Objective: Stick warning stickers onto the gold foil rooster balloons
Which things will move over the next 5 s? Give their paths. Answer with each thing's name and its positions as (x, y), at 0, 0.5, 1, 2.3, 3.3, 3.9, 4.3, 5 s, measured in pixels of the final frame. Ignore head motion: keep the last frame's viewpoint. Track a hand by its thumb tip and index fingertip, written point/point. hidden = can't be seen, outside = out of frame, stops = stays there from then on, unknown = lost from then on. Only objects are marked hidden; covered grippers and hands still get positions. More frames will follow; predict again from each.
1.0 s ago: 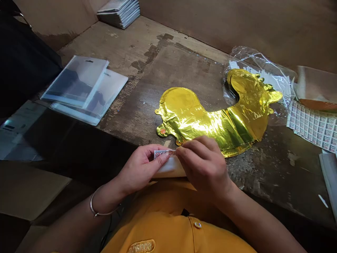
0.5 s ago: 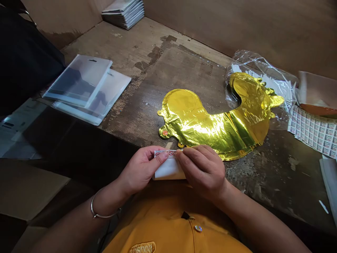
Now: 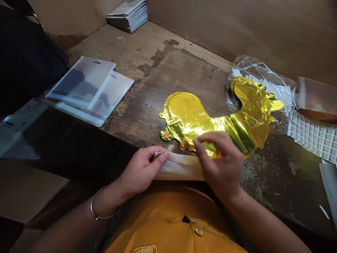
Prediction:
stack of gold foil rooster balloons: (225, 128) (225, 128) (225, 128) (225, 128) (230, 131) (235, 128) (227, 128) (223, 133)
nearly empty white sticker sheet: (178, 167) (174, 167) (173, 167) (174, 166) (176, 166) (172, 170) (173, 170) (193, 167)
small clear warning sticker: (194, 141) (176, 129) (173, 131) (171, 131) hidden hidden hidden hidden
left hand: (169, 153)/(171, 158) (169, 148)/(171, 147) (168, 149)/(171, 148) (163, 147)/(165, 147) (166, 146)/(168, 146) (178, 147)/(176, 149) (174, 147)/(175, 149) (178, 153)/(181, 155)
right hand: (194, 142)/(194, 142) (180, 129)/(180, 134) (177, 129)/(178, 134) (173, 140)/(171, 134) (176, 121)/(187, 132) (187, 112)/(186, 121) (216, 132)/(212, 134) (217, 153)/(216, 141)

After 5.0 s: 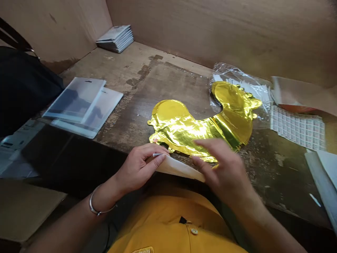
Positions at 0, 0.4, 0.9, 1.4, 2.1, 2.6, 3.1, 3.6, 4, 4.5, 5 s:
nearly empty white sticker sheet: (178, 167) (168, 172) (162, 172) (163, 172) (163, 174) (165, 173) (166, 175) (166, 177) (166, 177) (167, 177) (163, 182)
left hand: (163, 156)/(167, 158) (163, 162)/(159, 168) (163, 163)/(162, 167) (162, 164)/(163, 167) (163, 165)/(165, 168) (162, 168)/(166, 169) (165, 169)/(167, 168) (165, 167)/(166, 171) (165, 169)/(165, 170) (167, 168)/(167, 170) (170, 169)/(164, 168)
right hand: (197, 152)/(195, 141) (178, 159)/(177, 160) (165, 159)/(164, 163) (164, 161)/(161, 159) (167, 162)/(167, 165) (171, 167)/(171, 170) (172, 168)/(172, 173) (171, 169)/(170, 173) (172, 169)/(172, 173) (170, 163)/(168, 164) (172, 171)/(162, 168)

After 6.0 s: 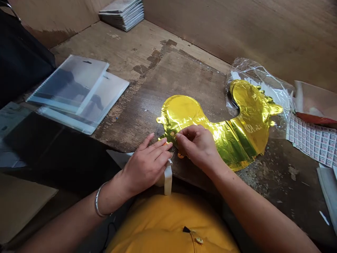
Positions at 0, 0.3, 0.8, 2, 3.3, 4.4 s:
stack of gold foil rooster balloons: (224, 138) (224, 138) (224, 138) (235, 139) (247, 140) (240, 134)
nearly empty white sticker sheet: (161, 176) (161, 176) (162, 177) (155, 178) (161, 181) (161, 184)
left hand: (166, 159)/(171, 157) (167, 159)/(170, 157) (167, 159)/(171, 157) (159, 149)/(162, 149) (175, 147)/(172, 147) (181, 152)/(182, 154)
right hand: (177, 134)/(178, 141) (175, 136)/(175, 141) (173, 136)/(174, 143) (193, 143)/(188, 145) (191, 133)/(204, 144) (223, 143)/(226, 129)

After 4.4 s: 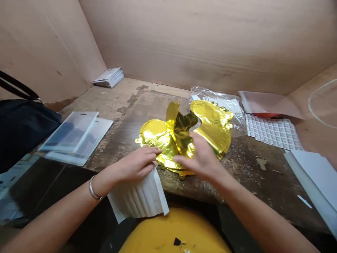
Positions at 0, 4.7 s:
stack of gold foil rooster balloons: (190, 141) (187, 148)
left hand: (154, 164)/(157, 167) (262, 218)/(284, 219)
right hand: (177, 150)/(182, 139) (272, 248)/(264, 251)

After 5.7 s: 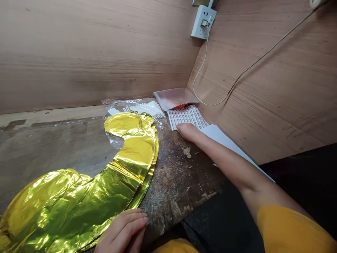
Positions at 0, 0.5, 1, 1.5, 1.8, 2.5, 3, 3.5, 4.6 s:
full sheet of CE warning stickers: (187, 117) (187, 116) (185, 117) (184, 103) (120, 229) outside outside outside outside
left hand: (141, 226)/(148, 221) (141, 226)/(147, 219) (142, 225)/(147, 219) (141, 219)/(134, 195) (115, 248)/(122, 216) outside outside outside outside
right hand: (177, 133)/(177, 129) (179, 127)/(179, 123) (180, 122)/(182, 121) (190, 117)/(192, 122) unknown

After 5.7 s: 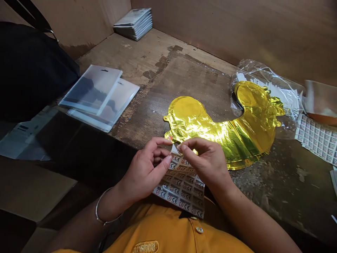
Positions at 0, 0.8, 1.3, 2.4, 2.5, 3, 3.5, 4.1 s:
full sheet of CE warning stickers: (180, 183) (184, 180) (185, 180) (179, 177) (177, 175) (175, 173) stops
small clear warning sticker: hidden hidden (178, 153) (187, 129) (180, 132) (177, 132) stops
left hand: (171, 158)/(173, 146) (178, 159)/(181, 160) (177, 160)/(182, 161) (170, 154)/(172, 151) (170, 153)/(168, 154) (169, 152)/(170, 153) (170, 151)/(170, 153) (169, 149)/(172, 148)
right hand: (180, 147)/(179, 152) (194, 153)/(192, 151) (184, 154)/(186, 160) (192, 127)/(192, 132) (183, 131)/(184, 136) (180, 132)/(180, 138) (180, 133)/(181, 139) (177, 132)/(182, 135)

